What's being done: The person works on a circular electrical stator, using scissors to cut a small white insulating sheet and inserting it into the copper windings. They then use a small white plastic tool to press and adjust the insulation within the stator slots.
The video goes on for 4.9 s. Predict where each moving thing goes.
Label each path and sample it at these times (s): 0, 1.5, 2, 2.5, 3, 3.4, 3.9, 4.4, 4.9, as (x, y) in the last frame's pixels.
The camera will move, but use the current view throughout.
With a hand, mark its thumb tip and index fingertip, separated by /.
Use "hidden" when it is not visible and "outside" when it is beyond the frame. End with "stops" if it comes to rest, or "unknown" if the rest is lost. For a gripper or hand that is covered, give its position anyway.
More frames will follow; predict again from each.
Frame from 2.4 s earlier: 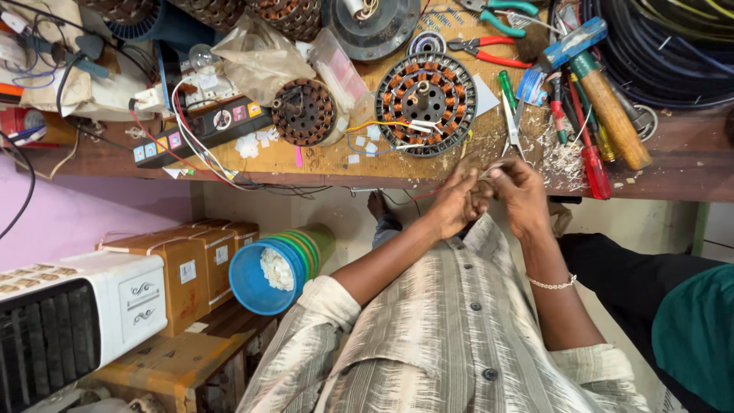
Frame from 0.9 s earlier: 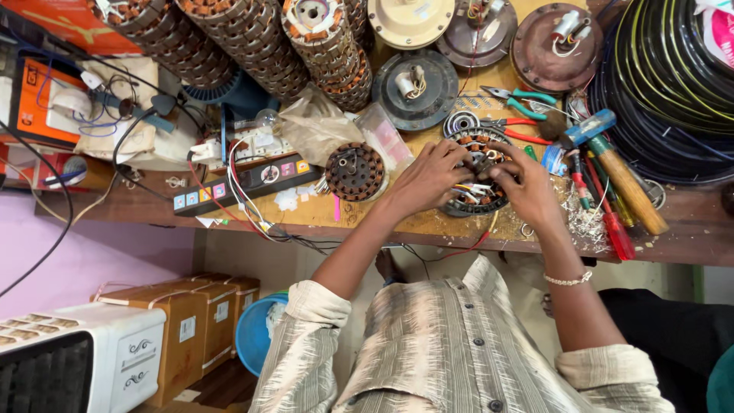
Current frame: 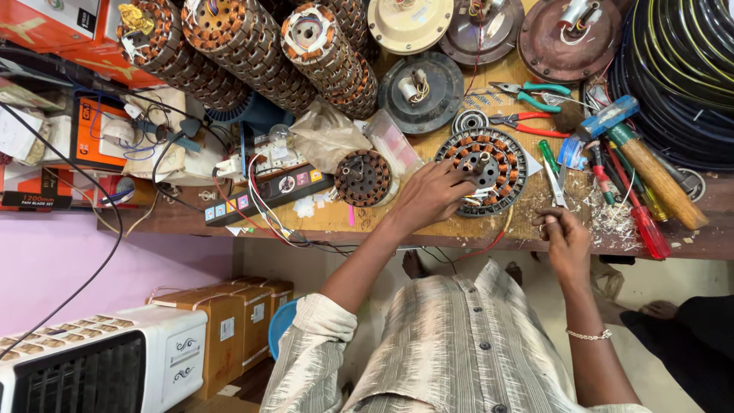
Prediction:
steel scissors: (556, 193) hidden hidden (534, 195) stops
right hand: (548, 220)/(539, 213) (491, 187)/(486, 179) (480, 189)/(481, 179) (467, 208)/(472, 190) (467, 208)/(469, 195) (469, 197)/(472, 193) (470, 198)/(466, 197) (481, 193)/(474, 185) (487, 191)/(485, 182)

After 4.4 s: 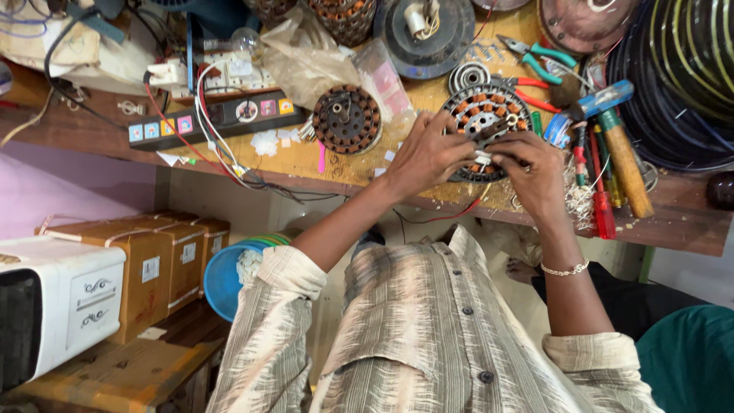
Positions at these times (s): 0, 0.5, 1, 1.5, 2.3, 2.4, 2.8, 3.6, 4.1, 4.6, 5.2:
round stator with copper windings and white sleeves: (485, 130) (488, 130) (488, 129) (486, 129) (496, 127) (497, 123) (501, 129) (478, 128) (479, 125) (485, 121) (480, 127)
right hand: (495, 158)/(491, 147) (498, 156)/(498, 147) (497, 159)/(494, 149) (494, 158)/(491, 148) (491, 157)/(495, 146) (497, 160)/(501, 149) (532, 159)/(554, 138) (498, 215)/(487, 204) (509, 230)/(501, 220) (473, 235)/(473, 221) (698, 307)/(667, 257)

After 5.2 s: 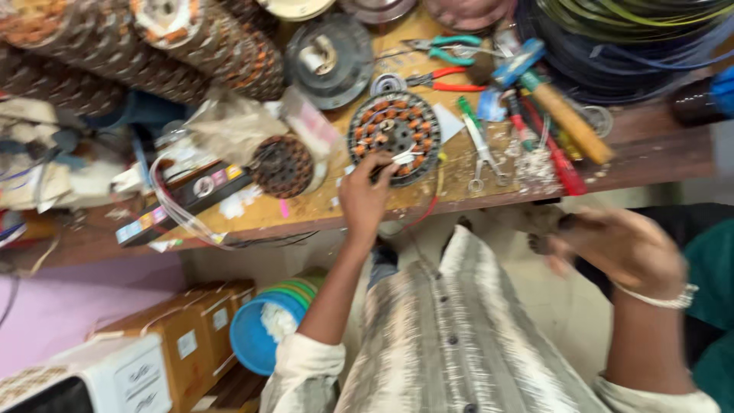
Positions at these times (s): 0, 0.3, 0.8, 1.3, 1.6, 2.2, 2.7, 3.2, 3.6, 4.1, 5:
round stator with copper windings and white sleeves: (393, 137) (392, 141) (391, 140) (369, 139) (372, 138) (387, 149) (393, 137) (406, 136) (406, 138) (410, 140) (404, 137)
clear plastic packet with pink label: (311, 124) (311, 124) (311, 124) (311, 124) (311, 124) (311, 124) (377, 176) (598, 137) (488, 87) (487, 75) (476, 102)
left hand: (396, 165)/(388, 160) (394, 169)/(387, 163) (397, 168)/(387, 163) (382, 164)/(375, 162) (384, 165)/(380, 162) (402, 179)/(395, 173) (403, 167)/(395, 162) (414, 165)/(404, 157) (412, 165)/(405, 161) (413, 168)/(404, 163) (408, 171)/(401, 165)
right hand: (647, 248)/(601, 206) (496, 264)/(488, 248) (520, 238)/(518, 221) (484, 266)/(484, 262) (456, 249)/(456, 247) (329, 162)/(320, 138) (381, 184)/(383, 174) (552, 149)/(563, 142) (503, 103)/(504, 98) (514, 88)/(504, 73) (518, 100)/(514, 94)

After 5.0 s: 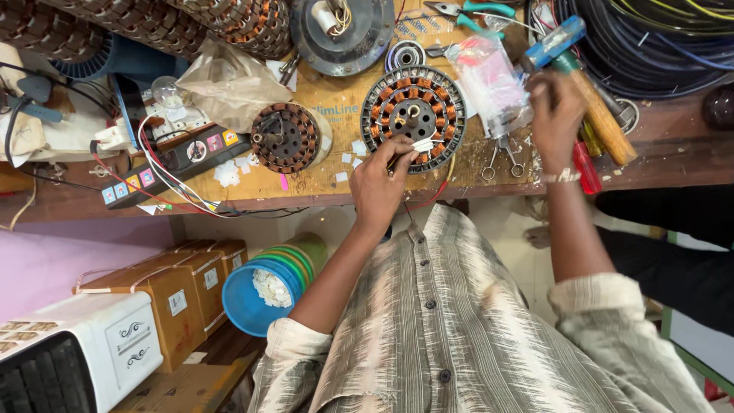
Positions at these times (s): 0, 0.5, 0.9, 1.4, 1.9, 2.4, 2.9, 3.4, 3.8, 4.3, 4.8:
round stator with copper windings and white sleeves: (413, 117) (418, 122) (416, 123) (426, 128) (439, 141) (434, 142) (443, 151) stops
clear plastic packet with pink label: (491, 83) (491, 83) (493, 87) (521, 108) stops
thin white plastic strip: hidden hidden hidden hidden (459, 213) (437, 208) (436, 197) (439, 200) (447, 197) (442, 187) hidden
left hand: (414, 155)/(407, 147) (419, 158)/(412, 152) (420, 156)/(412, 149) (427, 162)/(422, 154) (432, 178)/(428, 168) (427, 180)/(425, 170) (436, 186)/(433, 177) (436, 184)/(433, 175) stops
right hand: (538, 87)/(535, 80) (491, 142)/(499, 134) (504, 139)/(509, 134) (534, 189)/(536, 179) (457, 243)/(460, 241) (438, 238)/(439, 231) (436, 223)/(439, 214) (436, 230)/(438, 223) (453, 229)/(455, 222) (441, 211)/(443, 203) (453, 174)/(456, 164)

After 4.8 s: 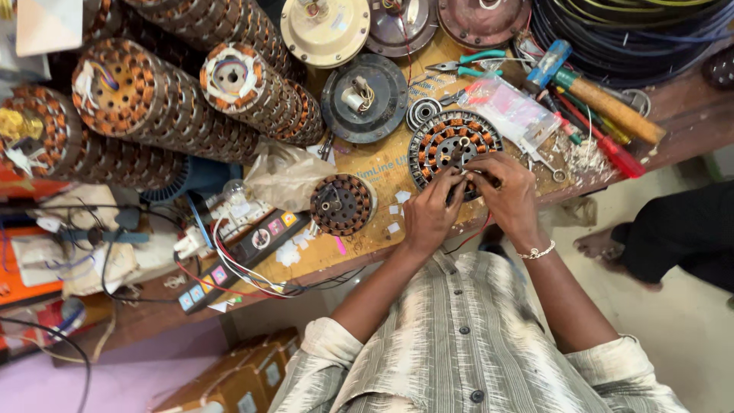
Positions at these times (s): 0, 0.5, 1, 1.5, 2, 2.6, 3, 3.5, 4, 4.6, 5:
round stator with copper windings and white sleeves: (455, 154) (455, 143) (458, 139) (453, 139) stops
left hand: (462, 187)/(456, 178) (470, 174)/(461, 170) (469, 169)/(459, 162) (465, 171)/(456, 160) (465, 170)/(457, 163) (463, 171)/(455, 163) (463, 171)/(457, 165) (465, 172)/(459, 168) (463, 172)/(458, 166) (465, 174)/(463, 166) (468, 170)/(457, 153)
right hand: (470, 176)/(470, 166) (479, 132)/(471, 121) (483, 123)/(465, 114) (475, 158)/(468, 148) (465, 152)/(466, 143) (467, 146)/(458, 146) (481, 142)/(465, 140) (480, 145)/(463, 144) (474, 168)/(463, 163) (473, 143)/(475, 149) (489, 130)/(484, 122)

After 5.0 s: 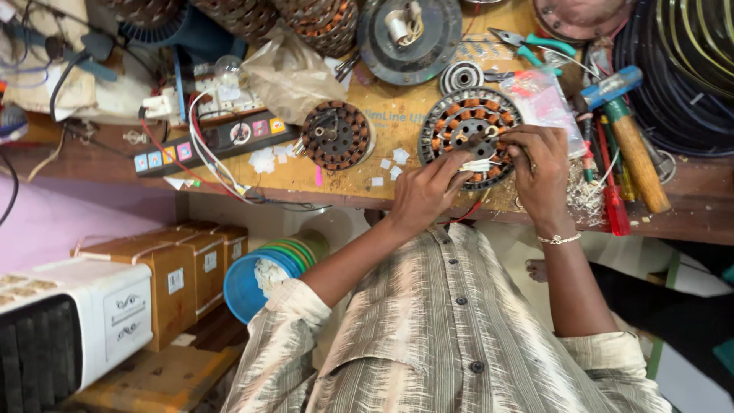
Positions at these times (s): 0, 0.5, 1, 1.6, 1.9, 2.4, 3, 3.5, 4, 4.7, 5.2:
left hand: (467, 177)/(466, 156) (474, 168)/(470, 159) (463, 172)/(476, 156) (457, 171)/(462, 147) (455, 165)/(461, 141) (461, 163)/(465, 141) (472, 178)/(472, 150) (471, 172)/(467, 152) (471, 171)/(467, 161) (469, 167)/(464, 158) (465, 171)/(460, 163)
right hand: (506, 147)/(506, 137) (503, 165)/(499, 153) (498, 162)/(495, 152) (492, 172)/(491, 155) (488, 166)/(486, 152) (492, 161)/(491, 150) (485, 166)/(485, 152) (483, 168)/(483, 157) (482, 169)/(484, 154) (477, 153)/(482, 157) (488, 146)/(484, 151)

